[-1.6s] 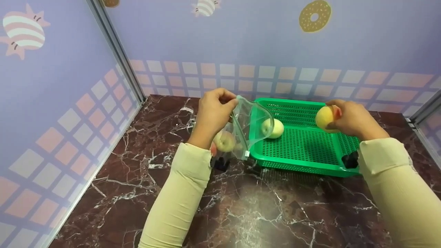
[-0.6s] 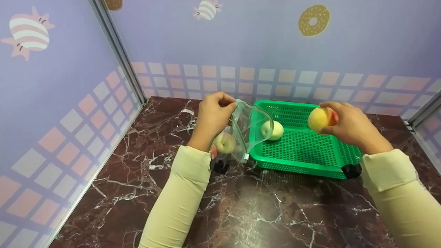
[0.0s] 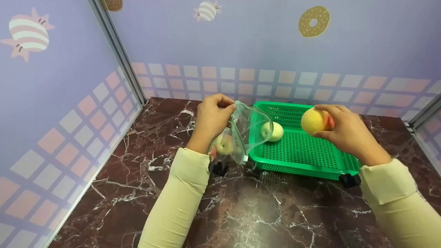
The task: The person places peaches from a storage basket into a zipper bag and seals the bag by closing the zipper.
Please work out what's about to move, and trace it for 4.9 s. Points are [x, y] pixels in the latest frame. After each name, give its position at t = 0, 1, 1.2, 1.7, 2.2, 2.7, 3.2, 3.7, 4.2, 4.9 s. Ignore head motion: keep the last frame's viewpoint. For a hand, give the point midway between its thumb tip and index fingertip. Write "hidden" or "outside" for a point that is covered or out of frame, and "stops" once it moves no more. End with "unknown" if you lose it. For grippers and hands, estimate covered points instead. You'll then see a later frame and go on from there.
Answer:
yellow and red peach: [316, 121] [305, 124] [303, 125] [295, 127] [286, 127] [275, 130] [265, 129] [256, 130] [236, 149] [236, 149]
right hand: [310, 120] [301, 124] [298, 124] [291, 126] [283, 127] [271, 130] [260, 128] [251, 129] [252, 127] [261, 125]

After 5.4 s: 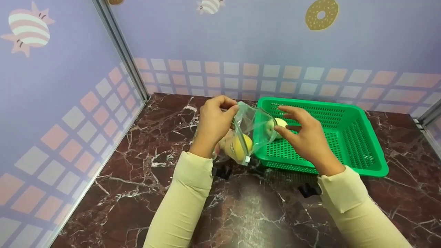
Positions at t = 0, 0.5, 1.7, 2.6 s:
right hand: [274, 115] [281, 113] [280, 107] [282, 105]

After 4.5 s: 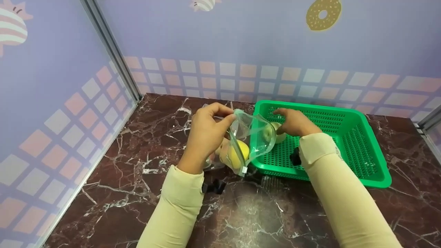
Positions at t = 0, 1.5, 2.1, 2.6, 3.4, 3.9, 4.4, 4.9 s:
pale green peach with pink blush: [274, 133] [273, 131] [282, 125] [286, 123] [291, 124] [296, 127] [297, 131] [297, 135]
right hand: [272, 120] [269, 130] [276, 124] [279, 121] [283, 122] [289, 124] [290, 127] [290, 132]

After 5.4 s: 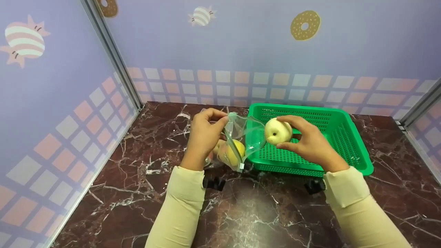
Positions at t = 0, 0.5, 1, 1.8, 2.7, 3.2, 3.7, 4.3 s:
yellow and red peach: [234, 150] [234, 150] [234, 150] [234, 150] [234, 150] [234, 150] [234, 150] [223, 158]
pale green peach with pink blush: [278, 132] [266, 137] [256, 139] [244, 149] [244, 149] [244, 149] [244, 149] [243, 146]
right hand: [274, 131] [264, 137] [253, 139] [253, 137] [250, 158] [239, 169] [235, 167] [234, 159]

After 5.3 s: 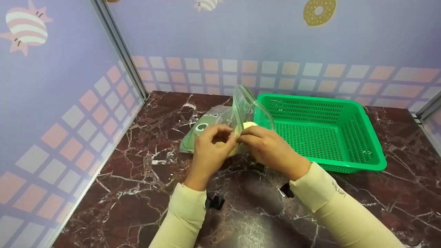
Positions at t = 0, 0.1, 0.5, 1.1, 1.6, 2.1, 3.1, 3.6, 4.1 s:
pale green peach with pink blush: [249, 130] [248, 128] [248, 126] [246, 125] [246, 125] [244, 125] [240, 128] [238, 135] [236, 137]
clear zipper bag with green print: [227, 125] [227, 125] [226, 124] [225, 124] [225, 125] [224, 127] [221, 129] [220, 133] [219, 133]
left hand: [232, 131] [233, 136] [233, 139] [230, 138] [230, 139] [226, 142] [217, 147] [215, 147] [210, 147]
right hand: [238, 138] [238, 137] [236, 136] [232, 136] [234, 135] [235, 134] [240, 132] [246, 130] [250, 128]

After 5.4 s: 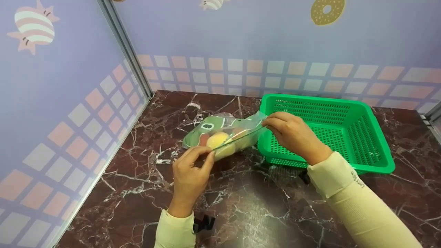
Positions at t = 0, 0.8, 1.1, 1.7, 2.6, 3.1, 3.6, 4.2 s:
yellow and red peach: [220, 143] [221, 145] [218, 146] [213, 144] [212, 144] stops
left hand: [211, 149] [212, 148] [209, 139] [201, 131] [197, 134] [195, 137] stops
right hand: [262, 124] [261, 124] [253, 120] [251, 124] [249, 126] [251, 127] [252, 127] [254, 128]

